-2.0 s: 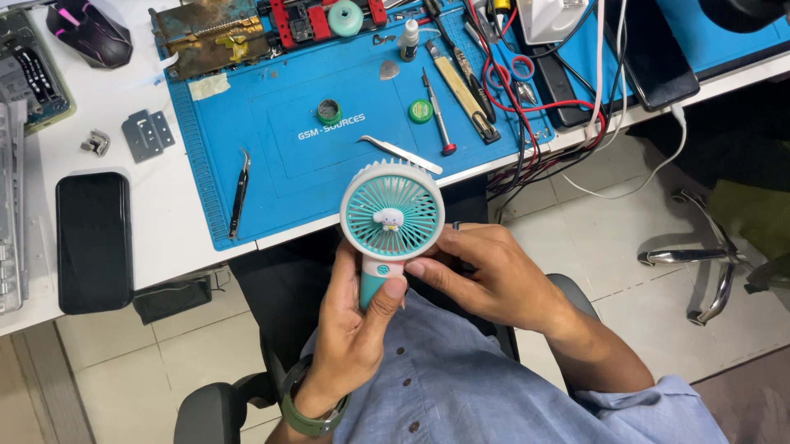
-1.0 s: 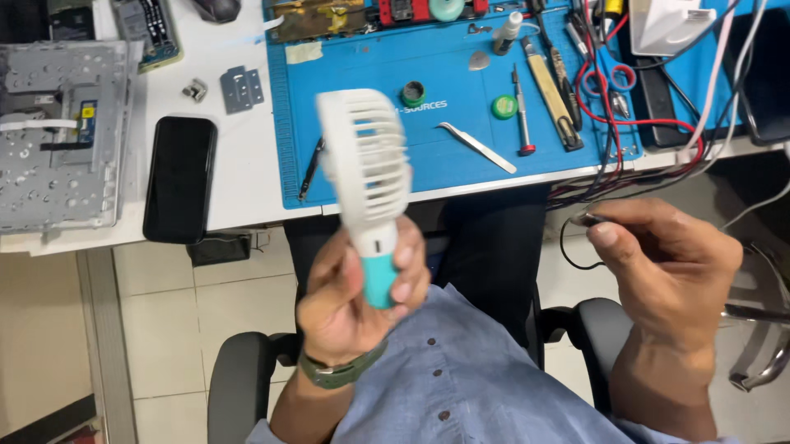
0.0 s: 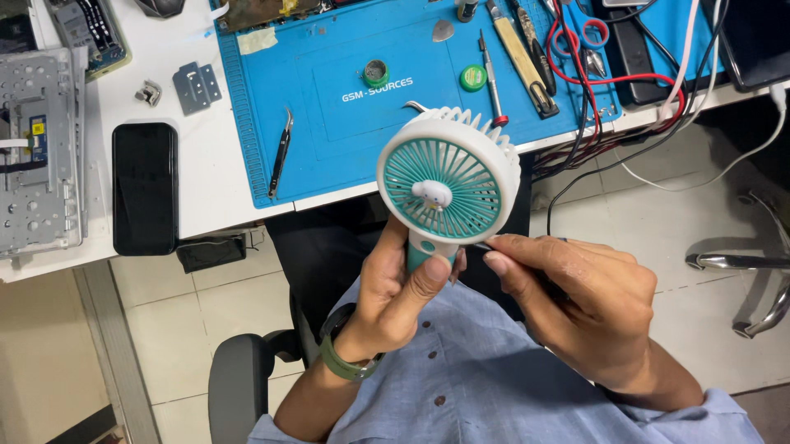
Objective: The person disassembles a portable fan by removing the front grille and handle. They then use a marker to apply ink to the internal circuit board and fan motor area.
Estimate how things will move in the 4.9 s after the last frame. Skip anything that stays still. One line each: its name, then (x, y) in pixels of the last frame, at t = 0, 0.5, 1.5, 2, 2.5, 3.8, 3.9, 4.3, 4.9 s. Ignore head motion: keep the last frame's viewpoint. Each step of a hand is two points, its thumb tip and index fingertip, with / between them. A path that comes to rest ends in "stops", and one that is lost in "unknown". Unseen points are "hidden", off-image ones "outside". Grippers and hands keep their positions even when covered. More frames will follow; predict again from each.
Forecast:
white portable fan body: (457, 192) (460, 199) (437, 187) (438, 199) (193, 198) (229, 183) (239, 176) (311, 157) (315, 144)
teal and white front grille cover: (437, 194) (444, 200) (411, 188) (433, 219) (163, 196) (208, 176) (232, 164) (302, 142) (305, 126)
teal handle sleeve: (421, 260) (426, 263) (426, 266) (405, 270) (282, 247) (337, 114) (301, 20) stops
black charging cable: (549, 216) (561, 219) (561, 203) (571, 199) (563, 210) hidden hidden hidden hidden
left hand: (443, 269)/(450, 217) (456, 276)/(456, 219) (430, 269)/(439, 220) (440, 280)/(429, 225) (222, 257)/(263, 188) (176, 186)/(213, 152) (206, 172)/(224, 142) (342, 198)/(274, 112) (339, 179)/(289, 100)
right hand: (492, 268)/(497, 252) (490, 266)/(496, 254) (482, 270)/(496, 266) (470, 270)/(467, 257) (528, 227)/(543, 228) (310, 135)/(303, 103) (308, 174)/(306, 133) (347, 214)/(348, 182) (353, 197)/(350, 175)

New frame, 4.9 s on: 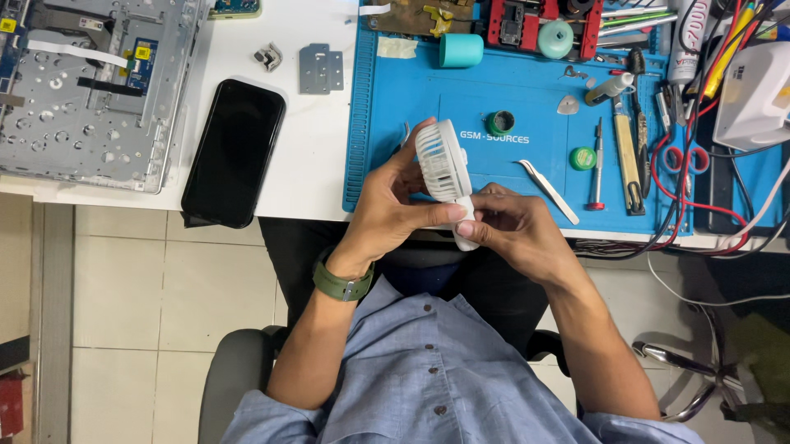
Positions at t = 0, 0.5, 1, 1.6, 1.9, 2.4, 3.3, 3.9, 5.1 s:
white portable fan body: (441, 175) (438, 181) (476, 214) (472, 207) (467, 222) (459, 260) (390, 175) (469, 221) (461, 218)
teal and white front grille cover: (459, 165) (461, 176) (501, 209) (499, 203) (494, 217) (494, 262) (581, 193) (556, 159) (556, 159)
left hand: (464, 221)/(431, 125) (470, 235)/(432, 134) (485, 245)/(483, 181) (483, 235)/(482, 183) (484, 267)/(477, 189) (476, 324)/(475, 221) (338, 177)/(392, 135) (376, 229)/(493, 169) (374, 215)/(491, 158)
right hand: (457, 236)/(455, 212) (457, 245)/(464, 210) (519, 265)/(480, 157) (495, 238)/(476, 167) (494, 280)/(479, 178) (483, 332)/(482, 215) (597, 134)/(609, 143) (523, 322)/(515, 258) (528, 282)/(513, 244)

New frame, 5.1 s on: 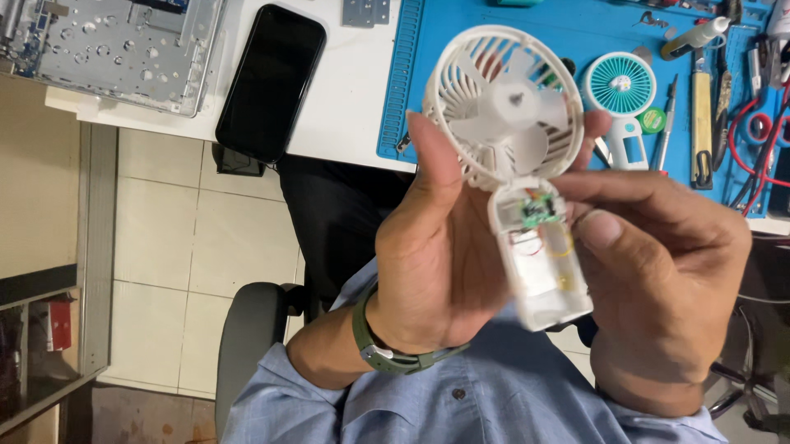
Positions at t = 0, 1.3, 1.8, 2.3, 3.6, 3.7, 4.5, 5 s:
white portable fan body: (513, 150) (516, 166) (527, 200) (536, 199) (501, 245) (500, 245) (492, 211) (531, 224)
left hand: (419, 132)/(553, 91) (553, 238)/(351, 98) (553, 311)/(556, 282) (556, 311)/(566, 281) (528, 317)/(483, 136) (537, 344)/(483, 133) (533, 311)/(456, 118) (497, 221)/(568, 197)
right hand: (586, 223)/(570, 185) (576, 298)/(600, 206) (579, 325)/(629, 264) (586, 322)/(626, 267) (542, 301)/(604, 249) (543, 302)/(599, 251) (613, 268)/(600, 220) (590, 269)/(593, 224)

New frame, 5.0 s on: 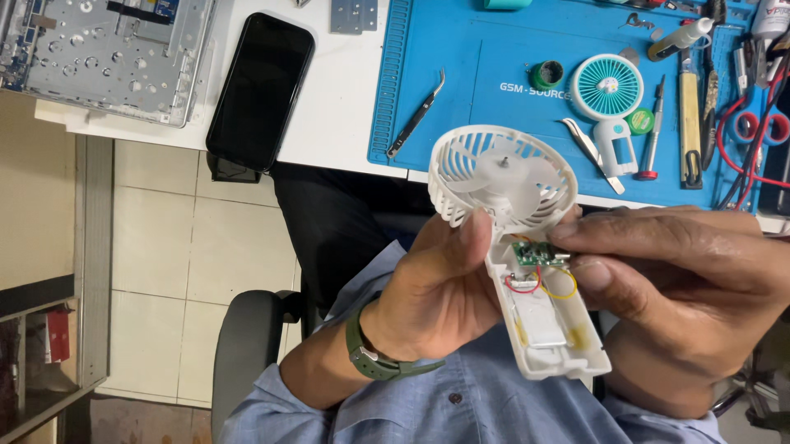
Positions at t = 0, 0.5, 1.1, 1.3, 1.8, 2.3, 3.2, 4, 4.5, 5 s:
white portable fan body: (518, 228) (521, 226) (537, 237) (535, 242) (568, 226) (589, 230) (560, 234) (570, 240) (561, 238) (560, 238)
left hand: (484, 226)/(555, 201) (495, 262)/(558, 201) (506, 302)/(567, 214) (505, 330)/(565, 196) (531, 320)/(479, 171) (538, 313)/(498, 191) (524, 311)/(485, 202) (537, 322)/(500, 209) (535, 322)/(489, 207) (534, 323)/(487, 205)
right hand: (577, 272)/(580, 228) (566, 306)/(569, 266) (572, 340)/(572, 299) (572, 341)/(583, 303) (564, 313)/(608, 271) (578, 314)/(612, 282) (579, 300)/(601, 295) (589, 305)/(607, 295) (590, 314)/(605, 303) (592, 314)/(606, 302)

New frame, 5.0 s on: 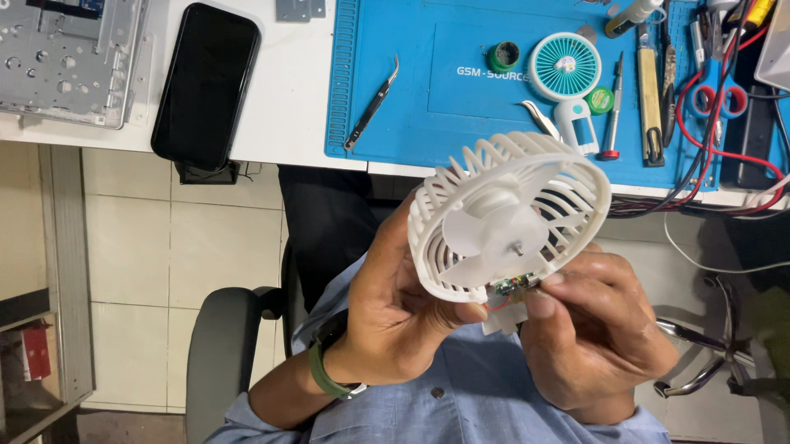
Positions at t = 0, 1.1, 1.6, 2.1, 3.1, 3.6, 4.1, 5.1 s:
white portable fan body: (507, 226) (469, 203) (471, 201) (472, 203) (495, 207) (467, 195) (453, 220) (436, 232)
left hand: (478, 316)/(432, 196) (484, 285)/(396, 138) (475, 274)/(408, 136) (480, 275)/(408, 131) (486, 260)/(471, 163) (507, 262)/(421, 137) (510, 293)/(434, 169) (496, 280)/(504, 251)
right hand: (543, 301)/(558, 289) (528, 285)/(571, 251) (530, 289)/(538, 259) (530, 287)/(541, 253) (579, 318)/(570, 260) (523, 289)/(542, 242) (518, 298)/(543, 271) (514, 277)/(521, 249)

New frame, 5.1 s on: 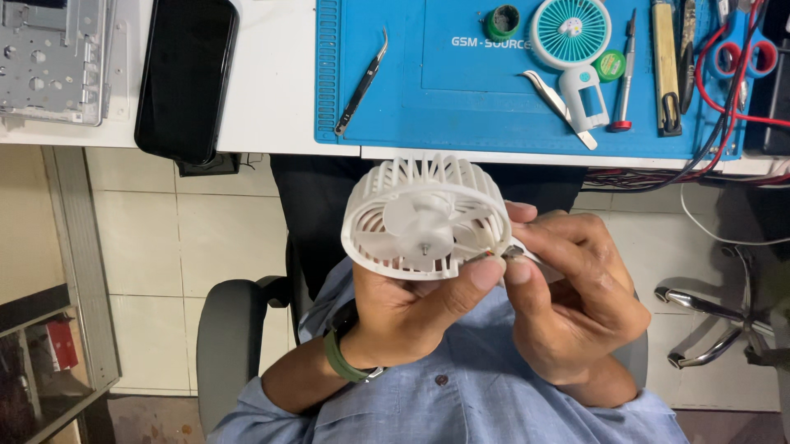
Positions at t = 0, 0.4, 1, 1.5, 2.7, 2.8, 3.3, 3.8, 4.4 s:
white portable fan body: (432, 222) (425, 216) (426, 216) (419, 155) (447, 114) stops
small black marker cap: hidden hidden hidden hidden hidden hidden outside outside (458, 4)
left hand: (495, 276)/(503, 243) (488, 258)/(473, 201) (485, 264)/(406, 195) (411, 168)/(370, 120) outside outside outside outside outside
right hand: (517, 267)/(525, 236) (510, 262)/(524, 231) (503, 242)/(514, 231) (487, 140)/(490, 128) (662, 93)/(635, 133) (672, 86)/(645, 124) outside outside (537, 27)/outside

